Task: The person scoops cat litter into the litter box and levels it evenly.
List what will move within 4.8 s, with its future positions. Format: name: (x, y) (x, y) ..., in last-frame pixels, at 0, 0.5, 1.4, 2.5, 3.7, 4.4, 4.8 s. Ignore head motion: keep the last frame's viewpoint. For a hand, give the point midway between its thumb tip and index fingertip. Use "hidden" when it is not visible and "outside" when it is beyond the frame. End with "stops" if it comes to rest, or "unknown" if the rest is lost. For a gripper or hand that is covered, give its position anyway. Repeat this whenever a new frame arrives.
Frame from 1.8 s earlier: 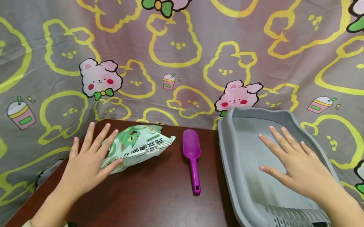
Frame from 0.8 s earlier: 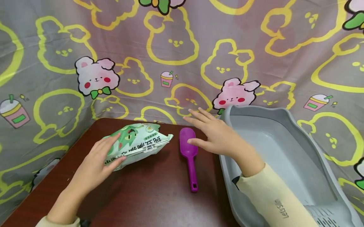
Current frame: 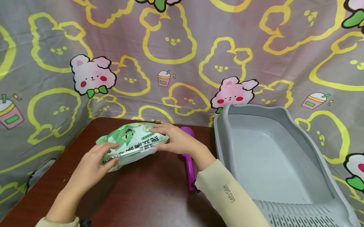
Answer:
white bag clip: (145, 147) (143, 147) (144, 147) (153, 143) (162, 137) (168, 135) (174, 133)
left hand: (119, 153) (118, 157) (117, 160) stops
right hand: (151, 141) (145, 147) (146, 147) (155, 143) (163, 137) (169, 135) (177, 132)

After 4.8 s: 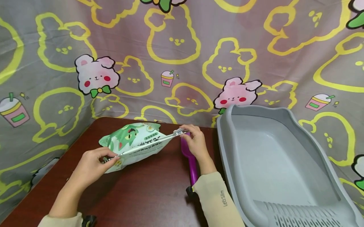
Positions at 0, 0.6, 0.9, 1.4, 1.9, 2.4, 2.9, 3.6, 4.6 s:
white bag clip: (178, 132) (186, 131) (189, 132) (192, 131) (188, 127) (173, 144) (167, 163) (166, 175) (167, 176)
right hand: (180, 132) (189, 129) (192, 130) (196, 129) (191, 126) (176, 142) (168, 159) (167, 169) (168, 164)

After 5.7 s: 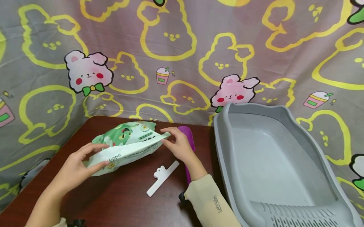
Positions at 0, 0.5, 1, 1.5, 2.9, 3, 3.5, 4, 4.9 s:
left hand: (108, 156) (105, 166) (102, 172) (102, 166) (106, 171) (104, 172) (105, 166) (102, 163) (95, 158)
right hand: (161, 136) (161, 141) (159, 149) (159, 152) (156, 150) (157, 149) (154, 144) (154, 140) (154, 133)

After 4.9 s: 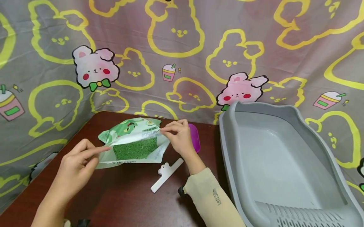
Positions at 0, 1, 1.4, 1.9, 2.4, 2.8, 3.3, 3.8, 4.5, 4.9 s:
purple plastic scoop: (195, 148) (195, 148) (195, 148) (195, 148) (195, 148) (195, 148) (195, 148) (195, 148) (190, 152) (188, 146)
left hand: (102, 153) (101, 154) (100, 152) (104, 152) (105, 153) (104, 156) (115, 159) (116, 157) stops
right hand: (160, 131) (162, 140) (161, 139) (155, 142) (155, 141) (158, 141) (167, 142) (188, 152) (190, 160) (190, 153)

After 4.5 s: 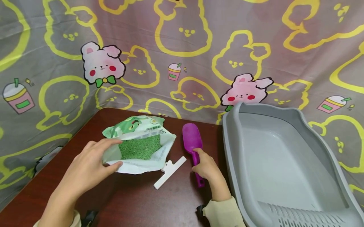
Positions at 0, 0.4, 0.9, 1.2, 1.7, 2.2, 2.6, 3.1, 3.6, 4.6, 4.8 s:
purple plastic scoop: (195, 150) (193, 144) (192, 132) (186, 134) (173, 141) (164, 150) (162, 157) (163, 156) (161, 158) (169, 156) (167, 156)
right hand: (193, 159) (194, 152) (196, 143) (191, 147) (183, 155) (176, 163) (175, 170) (174, 169) (171, 168) (178, 164) (174, 162)

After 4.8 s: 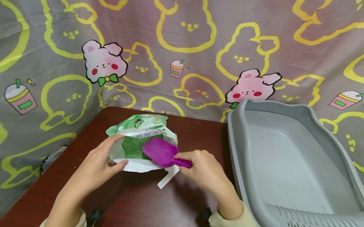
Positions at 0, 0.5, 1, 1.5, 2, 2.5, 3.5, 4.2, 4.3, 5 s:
purple plastic scoop: (169, 158) (166, 158) (163, 157) (157, 155) (151, 154) (155, 158) (162, 158) (166, 155) (166, 153) (175, 134)
right hand: (177, 163) (174, 162) (171, 160) (163, 160) (158, 159) (164, 165) (173, 169) (180, 166) (181, 165) (189, 147)

